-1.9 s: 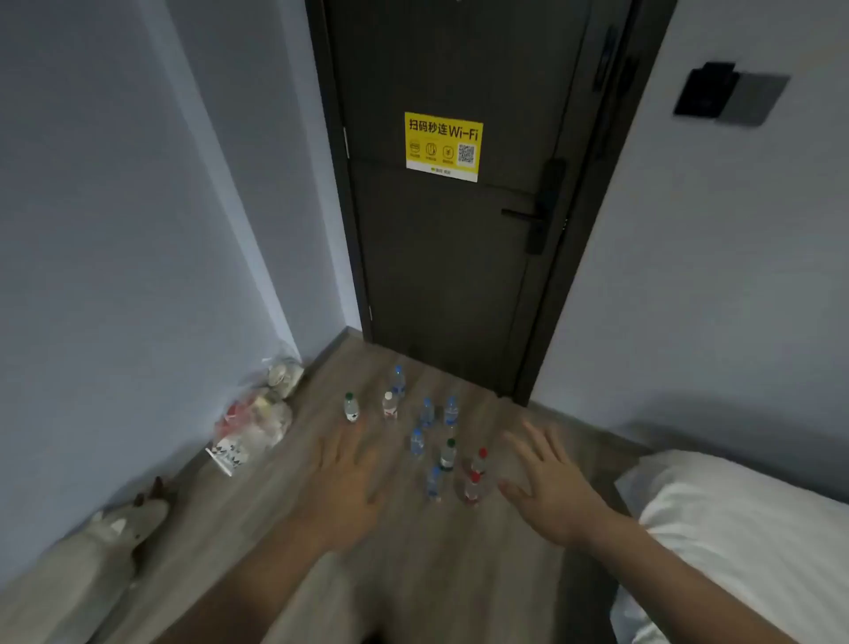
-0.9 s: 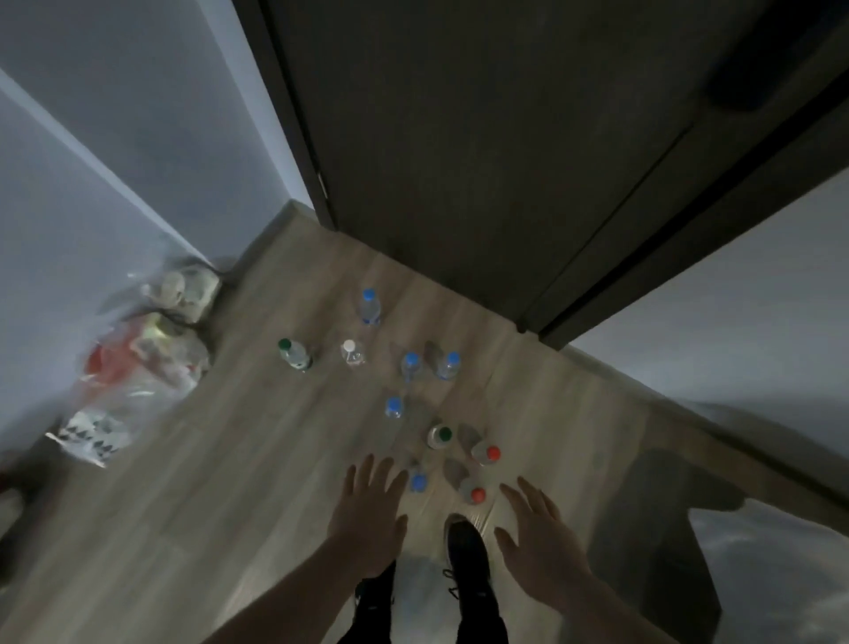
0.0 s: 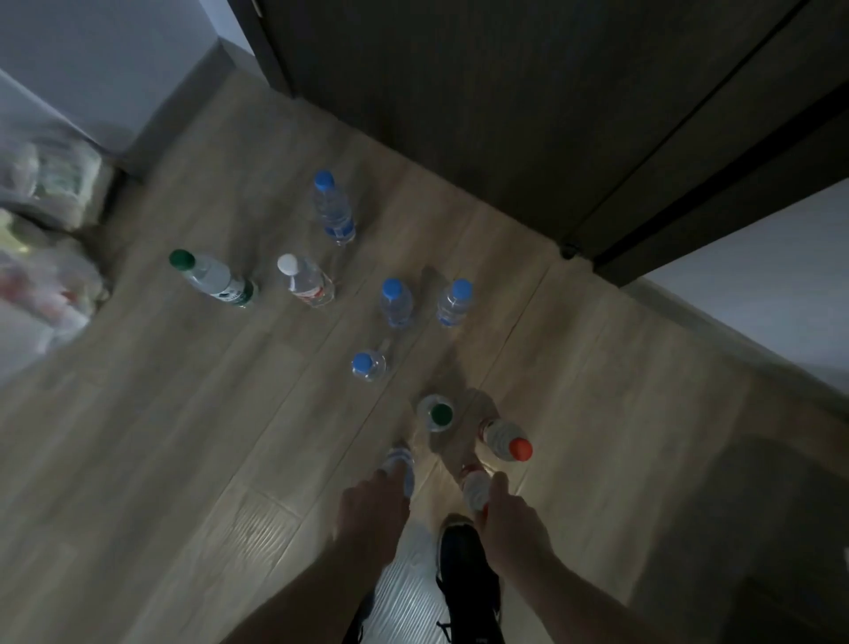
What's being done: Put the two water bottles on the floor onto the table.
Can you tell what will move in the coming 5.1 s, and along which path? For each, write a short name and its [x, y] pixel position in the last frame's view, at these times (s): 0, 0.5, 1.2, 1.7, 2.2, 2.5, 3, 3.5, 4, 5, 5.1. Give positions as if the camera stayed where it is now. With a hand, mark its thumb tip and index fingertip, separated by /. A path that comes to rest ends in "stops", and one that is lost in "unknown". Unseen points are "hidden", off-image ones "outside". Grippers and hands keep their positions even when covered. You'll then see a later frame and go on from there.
blue-capped water bottle: [399, 470] outside hidden hidden hidden hidden hidden hidden hidden hidden hidden
red-capped water bottle: [475, 489] [554, 639] hidden hidden hidden hidden hidden hidden hidden hidden hidden
left hand: [408, 494]/[399, 453] outside unknown
right hand: [477, 505]/[497, 468] outside unknown

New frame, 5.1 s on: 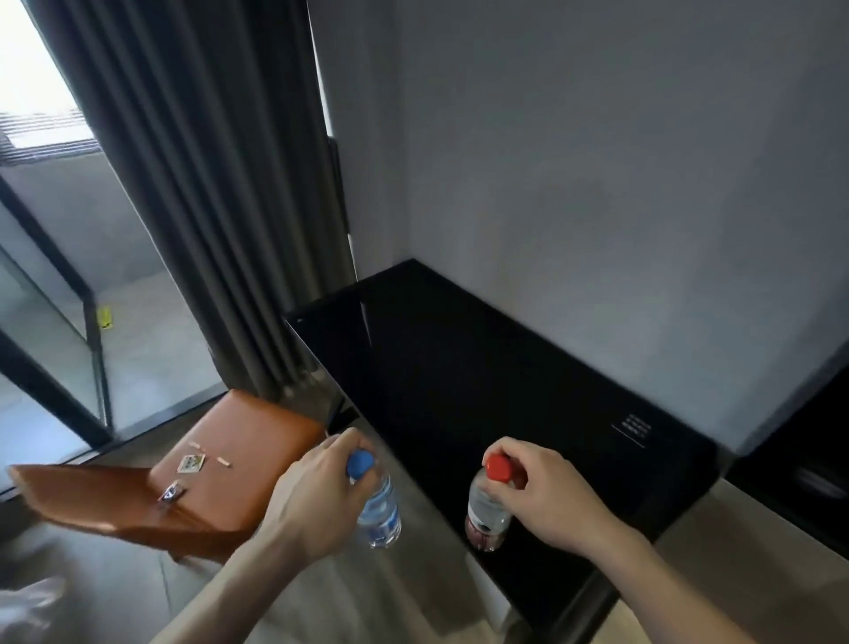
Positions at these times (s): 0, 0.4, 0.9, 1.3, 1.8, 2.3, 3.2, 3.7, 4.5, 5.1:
blue-capped water bottle: [377, 503] [354, 378] [328, 309] [343, 280] [353, 250] [359, 240] [356, 237] [338, 242] hidden hidden
red-capped water bottle: [490, 506] [458, 420] [420, 376] [420, 339] [413, 309] [412, 306] [414, 307] [414, 307] hidden hidden
left hand: [378, 463]/[366, 465] [361, 362]/[356, 360] [349, 316]/[346, 312] [357, 284]/[354, 282] [366, 262]/[365, 258] [374, 256]/[374, 252] [369, 251]/[376, 245] [417, 316]/[440, 305] outside unknown
right hand: [480, 479]/[489, 475] [442, 382]/[449, 380] [405, 341]/[406, 335] [403, 304]/[404, 298] [400, 273]/[402, 269] [400, 271]/[403, 267] [398, 263]/[419, 258] [417, 358]/[454, 351] outside unknown

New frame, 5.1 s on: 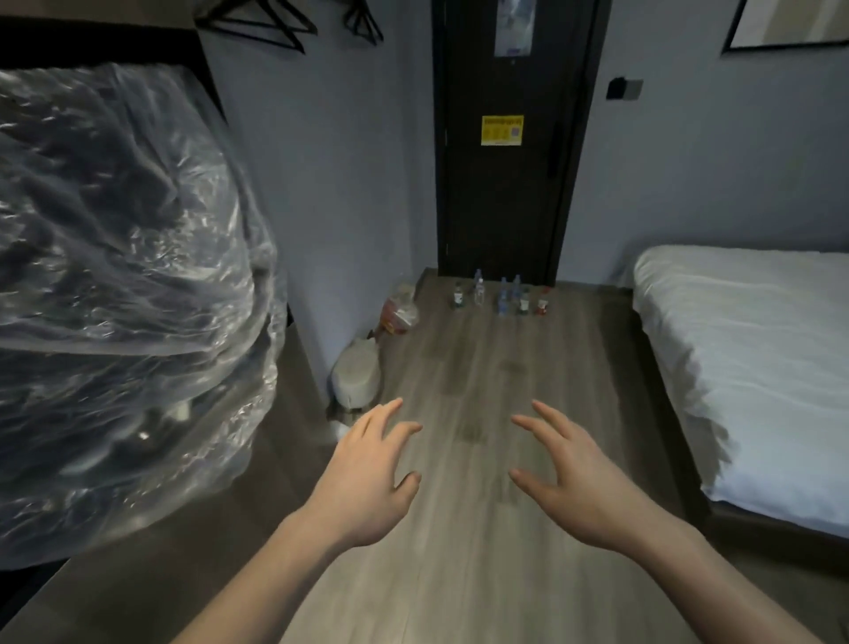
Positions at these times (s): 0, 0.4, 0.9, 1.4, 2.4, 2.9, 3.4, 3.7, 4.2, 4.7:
left hand: [424, 465]/[424, 417] [498, 358]/[485, 319] [507, 266]/[490, 251] [543, 223]/[536, 206] [543, 198]/[536, 190] [554, 192]/[546, 189] [547, 199]/[538, 198] [536, 221]/[530, 221] [530, 265]/[523, 266] [529, 285]/[521, 287]
right hand: [512, 462]/[514, 406] [587, 344]/[581, 311] [578, 265]/[577, 247] [592, 224]/[596, 211] [584, 190]/[581, 184] [587, 185]/[586, 181] [573, 191]/[568, 190] [559, 209]/[556, 210] [547, 261]/[547, 264] [538, 287]/[544, 289]

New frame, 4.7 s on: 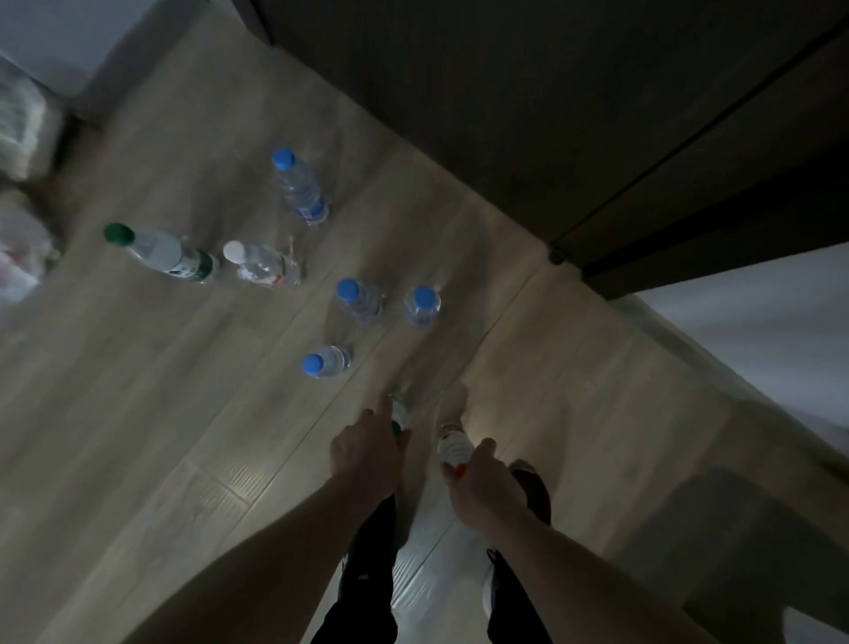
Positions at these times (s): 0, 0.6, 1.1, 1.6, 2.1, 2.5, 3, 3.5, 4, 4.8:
green-capped water bottle: [397, 416] [366, 528] hidden hidden hidden hidden hidden hidden hidden hidden
red-capped water bottle: [454, 447] [535, 516] hidden hidden hidden hidden hidden hidden hidden hidden
left hand: [411, 425]/[387, 397] [357, 611]/[321, 532] unknown
right hand: [441, 459]/[480, 450] [596, 590]/[618, 543] unknown

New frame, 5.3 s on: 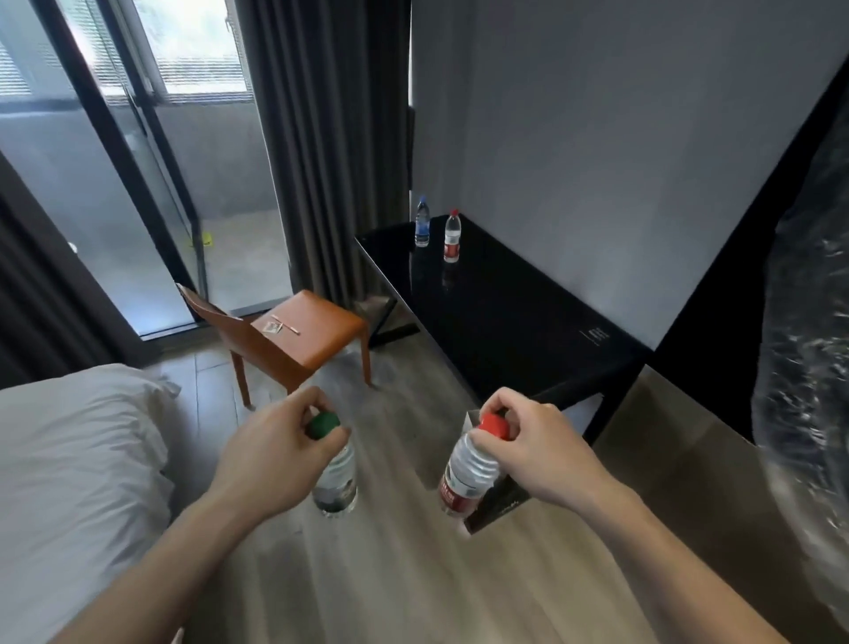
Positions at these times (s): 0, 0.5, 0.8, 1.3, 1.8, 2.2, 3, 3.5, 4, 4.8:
green-capped water bottle: [333, 467] [342, 312] [342, 254] [340, 214] [370, 196] [394, 194] [423, 195] [423, 194] [419, 183] hidden
red-capped water bottle: [471, 469] [440, 352] [427, 291] [421, 263] [436, 252] [452, 236] [477, 239] [483, 238] stops
left hand: [349, 423]/[331, 422] [347, 287]/[334, 285] [345, 242]/[334, 237] [347, 210]/[340, 206] [378, 193]/[374, 190] [401, 189]/[400, 187] [430, 200]/[430, 200] [427, 201]/[427, 200] [437, 179]/[439, 180] [444, 217]/[466, 215]
right hand: [470, 428]/[486, 428] [429, 298]/[440, 301] [419, 250]/[427, 251] [408, 220]/[415, 222] [426, 205]/[430, 207] [445, 196]/[451, 197] [473, 201]/[478, 204] [479, 201]/[483, 205] [472, 192]/[486, 195] [438, 241]/[465, 239]

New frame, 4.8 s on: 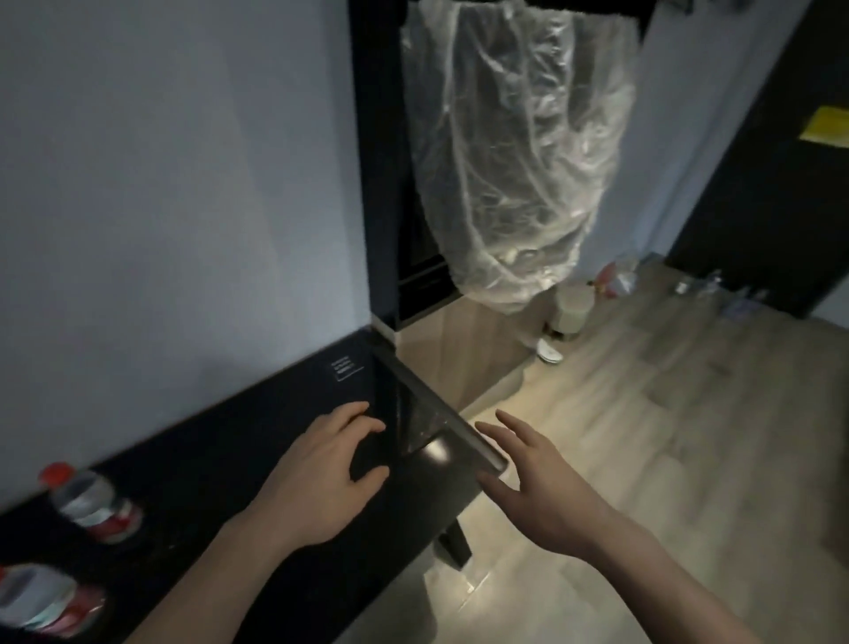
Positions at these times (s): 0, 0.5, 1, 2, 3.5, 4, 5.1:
left hand: [385, 465]/[386, 417] [637, 416]/[637, 378] [703, 324]/[703, 301] [812, 247]/[807, 228] outside outside/[847, 183] [818, 213]/[804, 213]
right hand: [470, 469]/[467, 416] [729, 450]/[733, 402] [786, 341]/[797, 315] outside outside outside outside/[844, 208]

